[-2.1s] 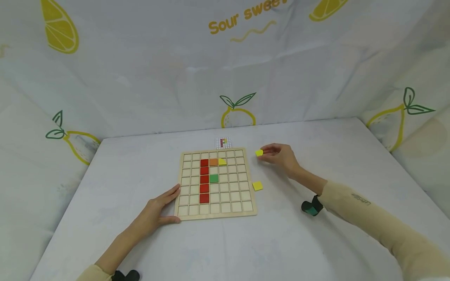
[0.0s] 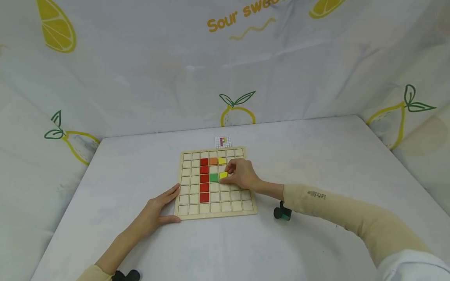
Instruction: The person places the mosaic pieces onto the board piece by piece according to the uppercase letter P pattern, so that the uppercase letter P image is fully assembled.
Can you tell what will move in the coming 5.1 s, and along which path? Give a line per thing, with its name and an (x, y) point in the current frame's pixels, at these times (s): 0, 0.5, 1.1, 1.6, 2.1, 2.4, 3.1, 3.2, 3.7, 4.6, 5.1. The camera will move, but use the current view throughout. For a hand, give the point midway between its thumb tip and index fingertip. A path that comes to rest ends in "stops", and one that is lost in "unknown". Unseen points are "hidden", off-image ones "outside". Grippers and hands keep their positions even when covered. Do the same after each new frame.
yellow square tile: (257, 185) (257, 185) (257, 185) (257, 185) (257, 185) (257, 184) (260, 170) (261, 168) (250, 165) (229, 166) (226, 167)
right hand: (228, 179) (230, 177) (232, 175) (257, 170) (268, 182) (266, 185) (269, 172) (269, 170) (259, 168) (237, 166) (234, 168)

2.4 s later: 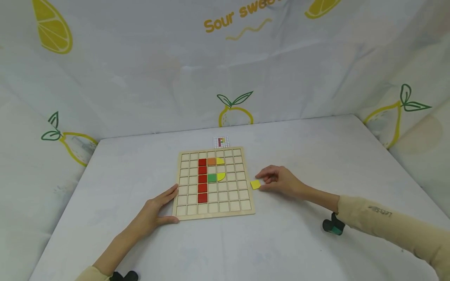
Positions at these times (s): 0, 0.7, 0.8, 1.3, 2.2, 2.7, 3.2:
yellow square tile: (255, 184) (258, 170) (259, 167) (248, 165) (227, 166) (224, 167) hidden
right hand: (264, 185) (267, 172) (267, 170) (256, 167) (235, 166) (232, 168) unknown

